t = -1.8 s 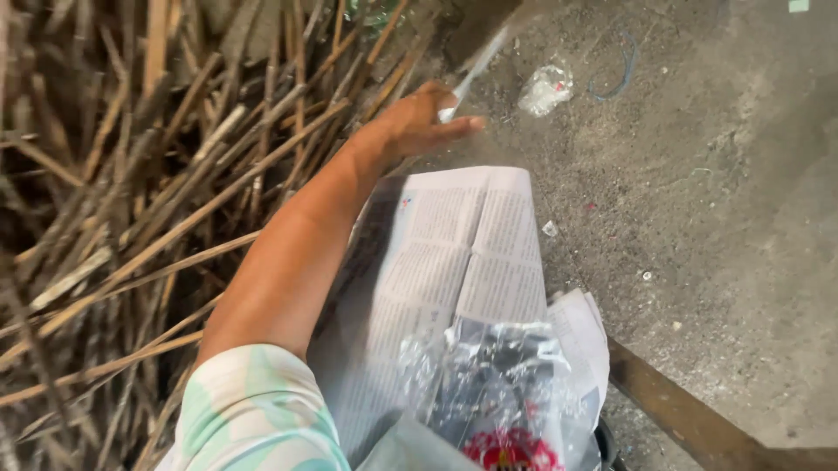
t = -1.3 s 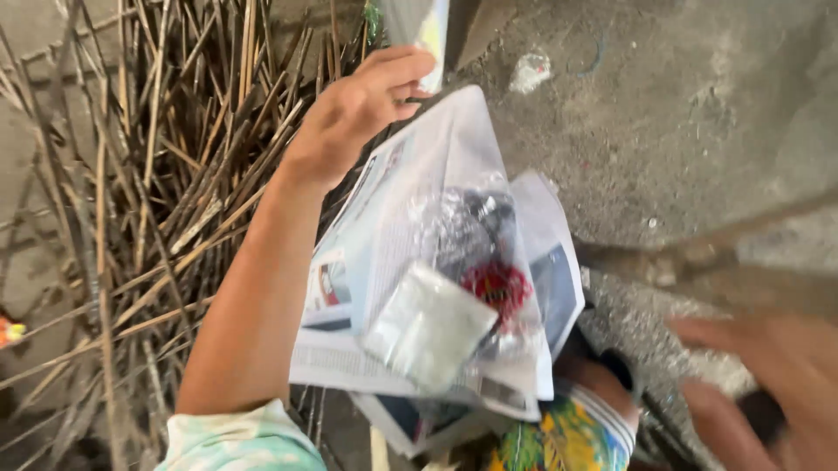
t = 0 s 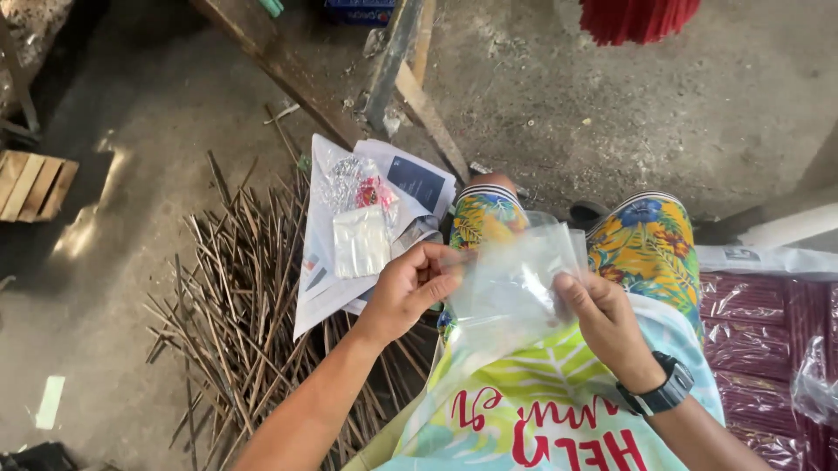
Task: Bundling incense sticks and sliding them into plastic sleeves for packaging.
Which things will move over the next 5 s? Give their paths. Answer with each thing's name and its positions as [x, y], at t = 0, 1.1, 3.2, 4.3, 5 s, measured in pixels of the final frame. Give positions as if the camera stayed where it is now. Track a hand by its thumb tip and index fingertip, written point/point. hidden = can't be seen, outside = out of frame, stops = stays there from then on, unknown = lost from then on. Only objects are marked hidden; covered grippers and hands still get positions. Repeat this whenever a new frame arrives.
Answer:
stack of clear plastic sleeves: [513, 285] [471, 253] hidden [360, 242] [360, 242]
clear plastic sleeve: hidden [569, 217] [561, 245] [595, 249] [606, 228]
bundle of red incense sticks: hidden hidden outside [620, 133] [610, 94]
long thin wooden rod: hidden hidden outside [620, 64] [574, 60]
long thin wooden rod: hidden hidden hidden [607, 55] [579, 9]
left hand: [455, 279]/[456, 255] [438, 257]/[435, 268] outside [607, 152]/[610, 87] [608, 269]/[586, 256]
right hand: [557, 275]/[558, 314] [587, 255]/[577, 260] [595, 271]/[595, 271] [620, 250]/[610, 253] [612, 248]/[605, 263]

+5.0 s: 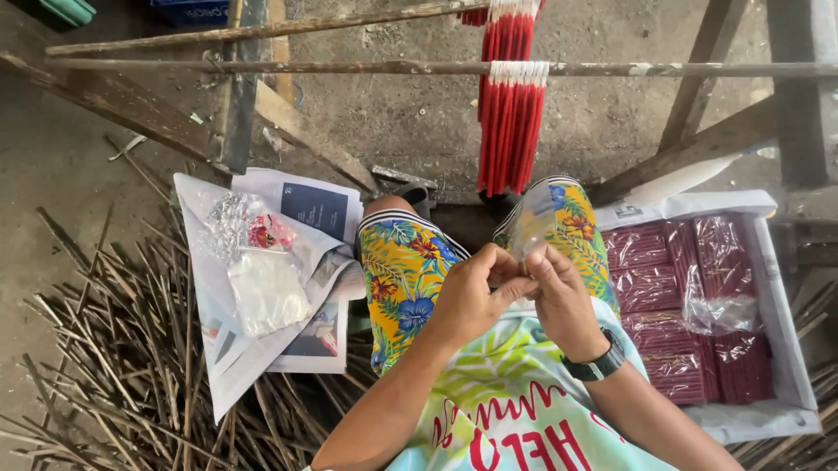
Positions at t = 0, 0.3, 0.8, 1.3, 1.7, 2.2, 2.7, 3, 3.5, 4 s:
clear plastic sleeve: [526, 238] [514, 240] [527, 234] [530, 236] [529, 228] [513, 233] [498, 237] [498, 235] [507, 226] [502, 220]
bundle of red incense sticks: [511, 131] [511, 131] [511, 131] [550, 48] [541, 102] [532, 126] [521, 124] [513, 133] stops
left hand: [538, 284]/[514, 273] [474, 250]/[467, 259] [479, 195]/[463, 194] [553, 58]/[543, 28] [563, 127]/[553, 131] [551, 178]/[555, 165] [546, 162]/[543, 147] [537, 162]/[533, 135] [539, 153]/[532, 124] [489, 162]/[515, 169]
right hand: [536, 256]/[533, 273] [533, 265]/[550, 269] [543, 246]/[546, 244] [536, 258]/[542, 260] [545, 226]/[548, 231] [521, 208]/[524, 193] [517, 224]/[516, 222] [511, 232]/[514, 228] [532, 210]/[536, 213] [531, 188]/[532, 188]

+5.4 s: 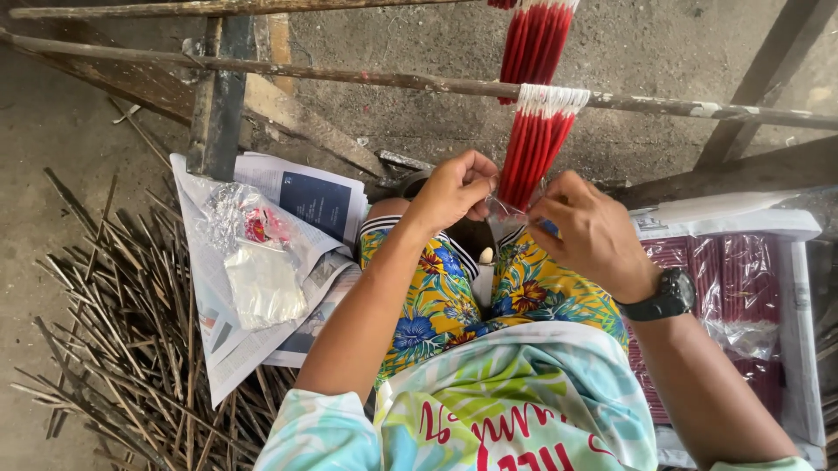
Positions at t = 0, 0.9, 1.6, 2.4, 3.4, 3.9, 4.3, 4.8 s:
clear plastic sleeve: [508, 220] [524, 203] [527, 192] [546, 186] [517, 210] hidden hidden hidden
bundle of red incense sticks: [534, 150] [534, 141] [541, 140] [546, 142] [538, 142] [548, 133] [547, 136] [544, 141]
bundle of red incense sticks: [534, 44] [534, 44] [534, 44] [539, 51] [471, 170] [481, 147] stops
long thin wooden rod: [288, 4] [288, 4] [288, 4] outside [428, 73] [444, 74] stops
left hand: [493, 185]/[495, 177] [501, 197]/[506, 188] [491, 170]/[499, 170] [576, 26]/[569, 34] [503, 168]/[499, 154] [506, 117]/[485, 111] [503, 126]/[483, 112] [507, 130]/[482, 119]
right hand: [530, 223]/[535, 219] [542, 202]/[550, 194] [549, 175]/[554, 181] [552, 207]/[557, 204] [512, 221]/[516, 216] [513, 230]/[498, 215] [505, 237]/[491, 212] [503, 256]/[485, 221]

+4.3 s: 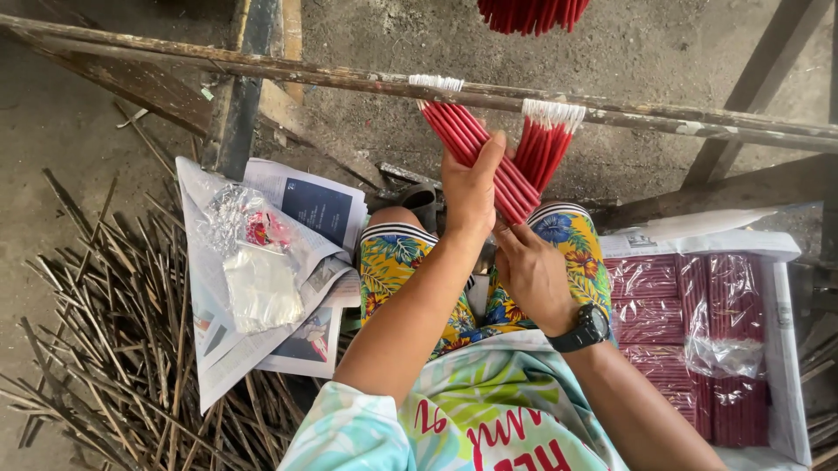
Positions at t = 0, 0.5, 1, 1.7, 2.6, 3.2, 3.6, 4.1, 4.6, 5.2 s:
clear plastic sleeve: hidden hidden [499, 238] [518, 206] [501, 153] [531, 149] [511, 469] outside outside outside
bundle of red incense sticks: [543, 149] [541, 153] [538, 158] [545, 153] [526, 136] [550, 128] [536, 415] outside outside outside
bundle of red incense sticks: [482, 157] [478, 158] [477, 158] [502, 151] [494, 143] [511, 120] [493, 390] outside outside outside
long thin wooden rod: [471, 99] [471, 99] [471, 99] [471, 99] [471, 99] [512, 63] [466, 325] [452, 454] outside outside
long thin wooden rod: [452, 86] [452, 86] [452, 86] [452, 86] [452, 86] [488, 46] [446, 316] [432, 453] outside [301, 464]
left hand: [503, 138]/[485, 125] [507, 142]/[483, 131] [511, 150]/[487, 142] [520, 182]/[519, 151] [461, 132]/[456, 147] [410, 67]/[404, 46] [415, 357]/[387, 315] outside/[424, 421] outside/[370, 464] [372, 466]/[339, 469]
right hand: [502, 244]/[489, 219] [500, 261]/[483, 227] [521, 241]/[519, 227] [528, 197]/[530, 198] [536, 150]/[538, 148] [597, 147]/[604, 141] outside outside/[495, 463] outside outside/[472, 464]

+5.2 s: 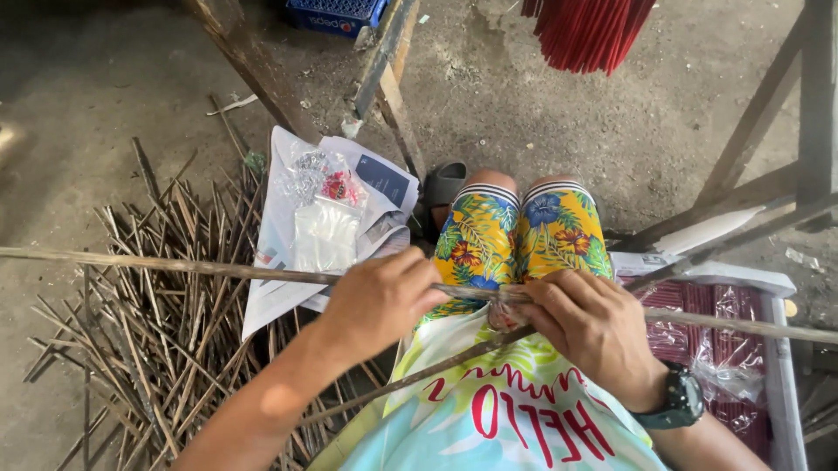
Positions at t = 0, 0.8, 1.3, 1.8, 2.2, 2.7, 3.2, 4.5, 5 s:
clear plastic sleeve: [507, 311] [528, 305] [521, 295] [535, 292] [541, 295] [541, 298] [547, 300] stops
bundle of red incense sticks: [509, 314] [530, 309] [520, 298] [534, 294] [541, 298] [541, 301] [547, 303] stops
bundle of red incense sticks: [501, 314] [522, 304] [514, 294] [529, 291] [534, 294] [535, 297] stops
long thin wooden rod: [524, 332] [568, 327] [567, 307] [537, 308] [483, 298] [461, 292] [333, 271] hidden hidden
right hand: [521, 309]/[526, 291] [541, 308]/[546, 293] [537, 268]/[541, 270] [542, 259]/[548, 266] [557, 292]/[554, 267] [555, 316]/[562, 301] [562, 315]/[570, 304] [589, 306]/[581, 292] [568, 297]/[578, 266]

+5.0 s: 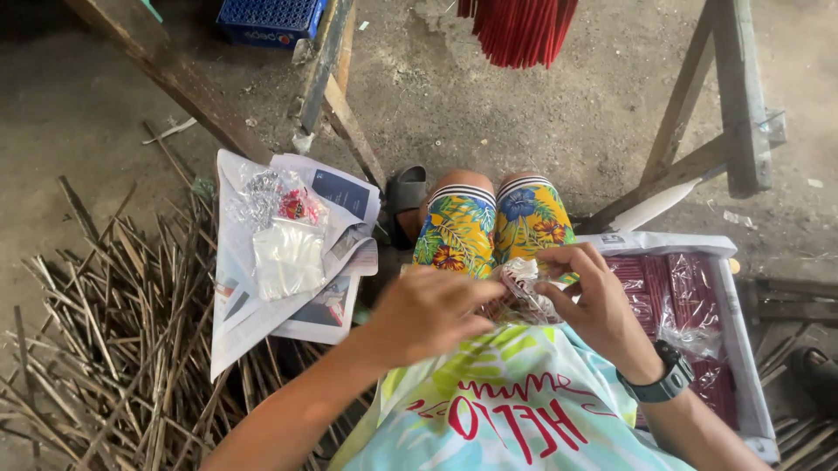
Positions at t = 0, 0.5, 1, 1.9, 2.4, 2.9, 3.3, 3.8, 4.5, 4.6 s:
clear plastic sleeve: [521, 290] [524, 300] [533, 292] [545, 283] [494, 250] [535, 273] [578, 292] [665, 302] [656, 322] [706, 367]
bundle of red incense sticks: [521, 294] [526, 303] [530, 293] [545, 289] [507, 276] [537, 279] [567, 300] [646, 306] [656, 325] [706, 370]
bundle of red incense sticks: [513, 292] [518, 300] [522, 290] [534, 287] [499, 275] [530, 275] [560, 295] [641, 298] [653, 317] [703, 361]
left hand: [482, 313]/[486, 285] [513, 320]/[505, 312] [495, 315]/[488, 307] [518, 288]/[512, 292] [503, 246]/[477, 199] [572, 290]/[563, 238] [562, 280]/[559, 257] [602, 332]/[592, 286] [537, 267]/[534, 260] [496, 242]/[490, 234]
right hand: [538, 287]/[544, 255] [543, 287]/[539, 285] [542, 297]/[547, 270] [587, 306]/[546, 234] [498, 303]/[512, 253] [517, 300]/[518, 300] [554, 305]/[546, 296] [707, 286]/[687, 269] [709, 306]/[689, 300] [745, 362]/[755, 355]

